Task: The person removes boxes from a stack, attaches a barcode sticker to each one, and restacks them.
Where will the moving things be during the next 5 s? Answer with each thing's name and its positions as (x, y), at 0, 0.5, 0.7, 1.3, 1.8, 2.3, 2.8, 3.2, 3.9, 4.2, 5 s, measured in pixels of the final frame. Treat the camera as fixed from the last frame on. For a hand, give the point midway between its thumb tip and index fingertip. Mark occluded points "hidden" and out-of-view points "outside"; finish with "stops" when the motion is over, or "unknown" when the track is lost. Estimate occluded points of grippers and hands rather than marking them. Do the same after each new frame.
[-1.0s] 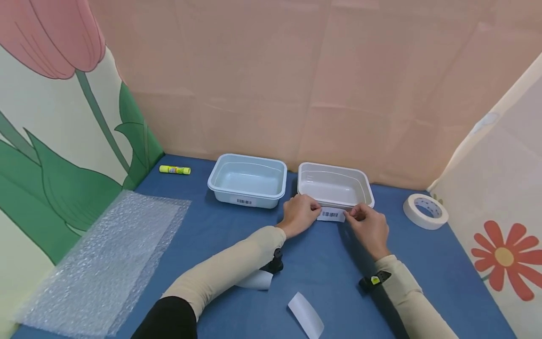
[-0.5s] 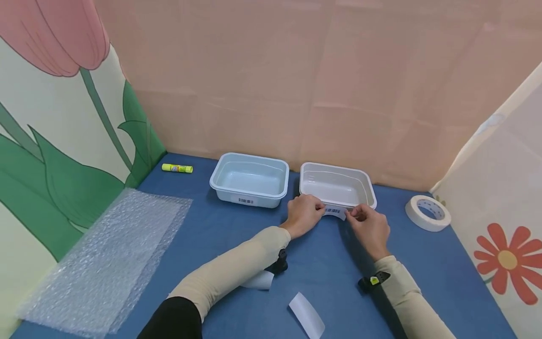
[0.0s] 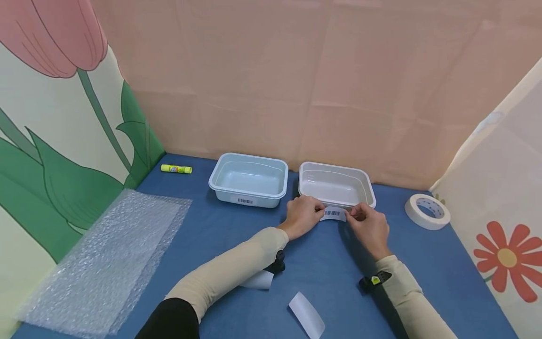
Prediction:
left hand: (322, 209) (321, 208) (321, 209) (320, 212) (321, 212) (326, 215) (326, 221) (318, 218) (314, 216) (321, 212) (310, 214)
right hand: (345, 215) (345, 214) (345, 215) (346, 214) (346, 217) (339, 218) (335, 220) (343, 222) (347, 224) (337, 216) (342, 217)

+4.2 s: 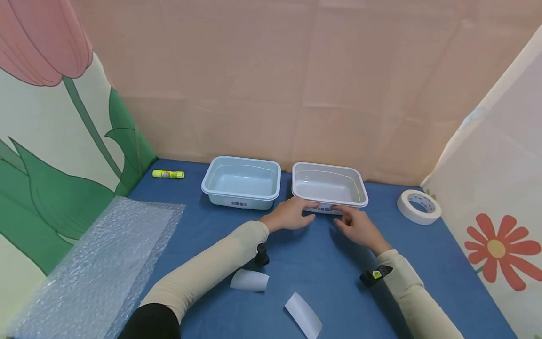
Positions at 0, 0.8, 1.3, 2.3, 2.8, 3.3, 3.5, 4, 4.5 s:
white plastic box: (329, 188) (329, 188) (329, 188) (329, 189) (315, 163) (255, 159) (242, 166) (240, 172) hidden
barcode sticker: (324, 209) (325, 209) (325, 209) (325, 209) (308, 184) (251, 178) (239, 185) hidden hidden
left hand: (314, 212) (304, 214) (268, 224) (207, 189) stops
right hand: (330, 215) (335, 216) (342, 220) (356, 206) (342, 184) (283, 174) (269, 180) (265, 189) unknown

